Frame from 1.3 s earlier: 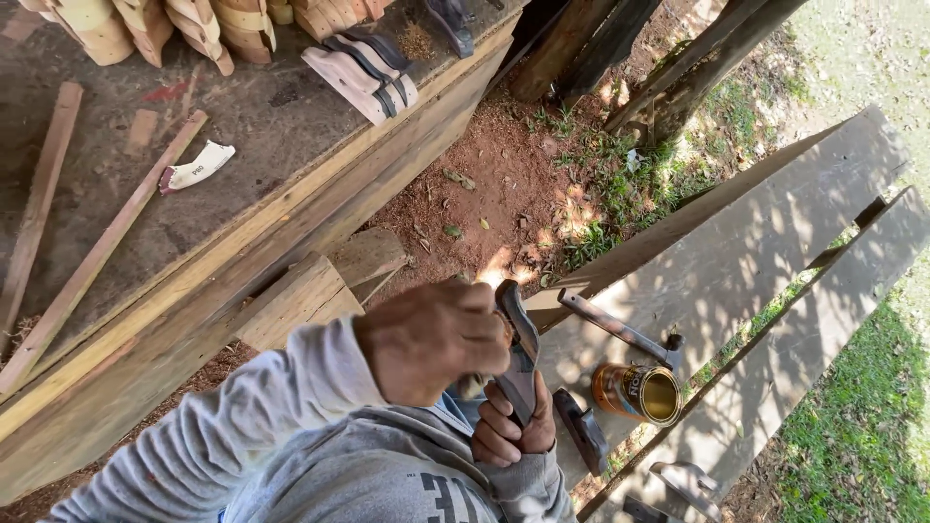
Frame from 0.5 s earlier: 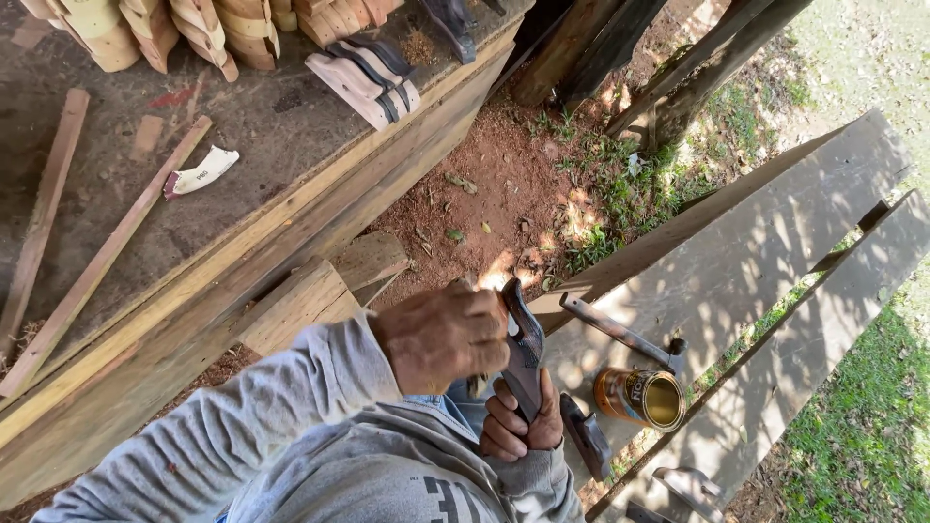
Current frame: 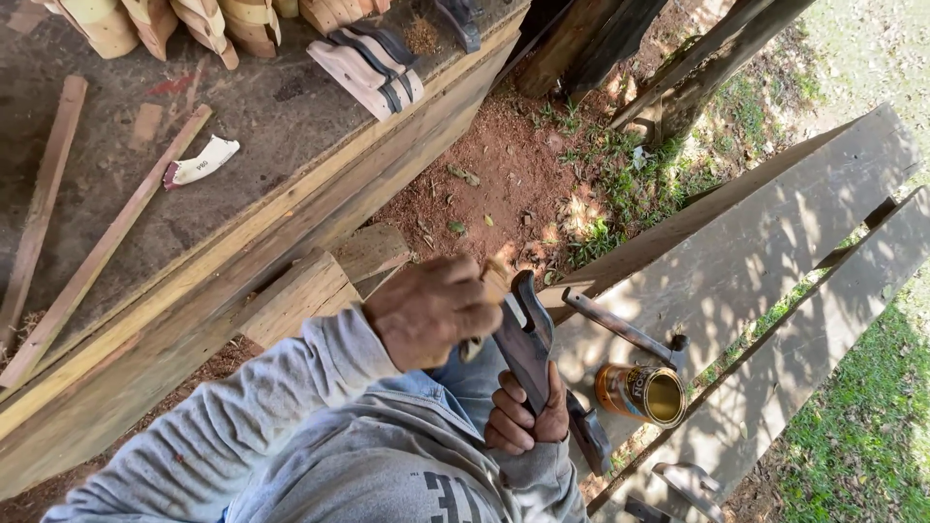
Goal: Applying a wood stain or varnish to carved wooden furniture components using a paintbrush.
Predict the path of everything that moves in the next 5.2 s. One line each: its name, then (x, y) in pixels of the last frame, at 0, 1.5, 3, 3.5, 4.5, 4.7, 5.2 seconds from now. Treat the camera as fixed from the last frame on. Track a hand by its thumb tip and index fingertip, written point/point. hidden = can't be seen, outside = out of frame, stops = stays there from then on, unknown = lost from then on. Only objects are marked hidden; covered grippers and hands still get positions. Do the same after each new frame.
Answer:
small wooden-handled paintbrush: (485, 302) (503, 361) (375, 231) (491, 304) (460, 231) (474, 298) (484, 331)
dark forked carved wooden piece: (527, 346) (522, 331) (521, 330) (505, 339) (503, 345) (516, 340) (517, 337)
left hand: (463, 311)/(480, 328) (509, 357)/(510, 361) (372, 227)/(371, 226) (490, 289)/(484, 296) (481, 229)/(464, 240) (490, 292)/(485, 300) (498, 322)/(481, 328)
right hand: (551, 362)/(524, 397) (557, 354)/(521, 385) (524, 375)/(534, 360) (507, 383)/(537, 352) (511, 395)/(541, 363) (512, 391)/(544, 354) (512, 392)/(544, 348)

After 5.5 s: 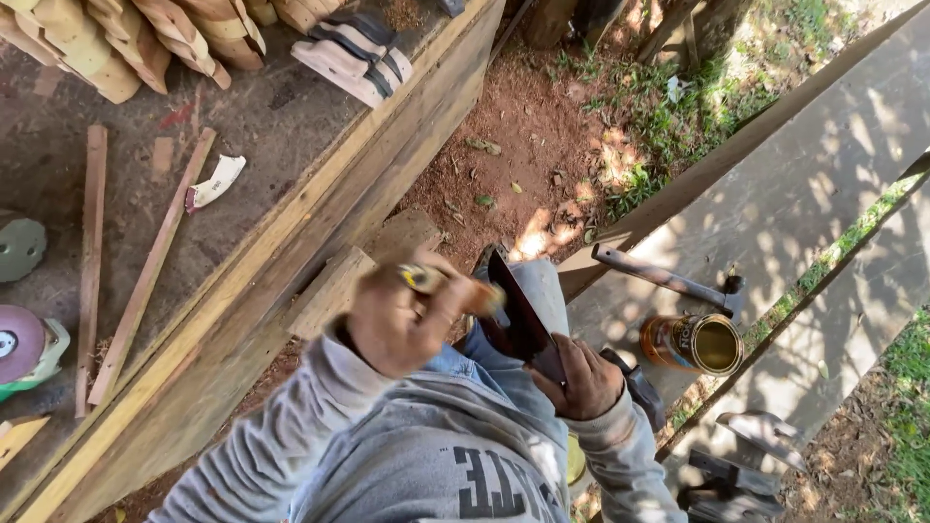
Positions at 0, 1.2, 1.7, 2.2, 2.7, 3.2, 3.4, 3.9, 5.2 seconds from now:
small wooden-handled paintbrush: (450, 288) (394, 255) (350, 226) (384, 252) (407, 259) (364, 320) (419, 311) (360, 264) (438, 295)
dark forked carved wooden piece: (522, 323) (491, 332) (489, 324) (512, 291) (512, 291) (503, 302) (501, 302) (504, 302) (496, 300)
left hand: (473, 285)/(464, 294) (402, 233)/(381, 251) (357, 202)/(342, 229) (370, 235)/(368, 241) (411, 239)/(402, 258) (374, 326)/(371, 322) (420, 316)/(421, 315) (376, 258)/(378, 264) (455, 290)/(434, 299)
right hand: (529, 368)/(555, 334) (534, 348)/(538, 323) (522, 346)/(535, 308) (525, 335)/(535, 311) (520, 337)/(540, 307) (549, 308)/(512, 342) (545, 308)/(507, 343) (546, 319)/(519, 335) (501, 338)/(516, 321)

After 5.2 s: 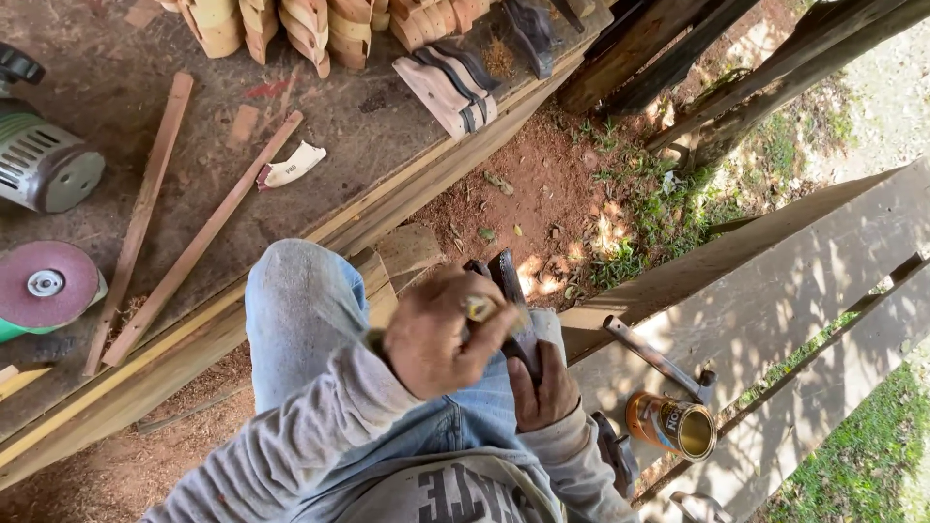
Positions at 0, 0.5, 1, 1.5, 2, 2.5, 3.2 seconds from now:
small wooden-handled paintbrush: (496, 314) (491, 337) (453, 294) (479, 341) (419, 288) (400, 260) (442, 316)
dark forked carved wooden piece: (516, 328) (508, 320) (508, 345) (511, 335) (516, 331) (536, 323) (513, 303)
left hand: (513, 314)/(493, 317) (495, 334)/(492, 330) (468, 296)/(456, 296) (484, 326)/(485, 324) (433, 289)/(432, 289) (398, 261)/(400, 257) (455, 337)/(453, 323)
right hand: (513, 366)/(528, 354) (550, 350)/(510, 375) (547, 361)/(512, 385) (551, 362)/(517, 387) (553, 358)/(521, 380) (564, 371)/(543, 386) (513, 362)/(498, 348)

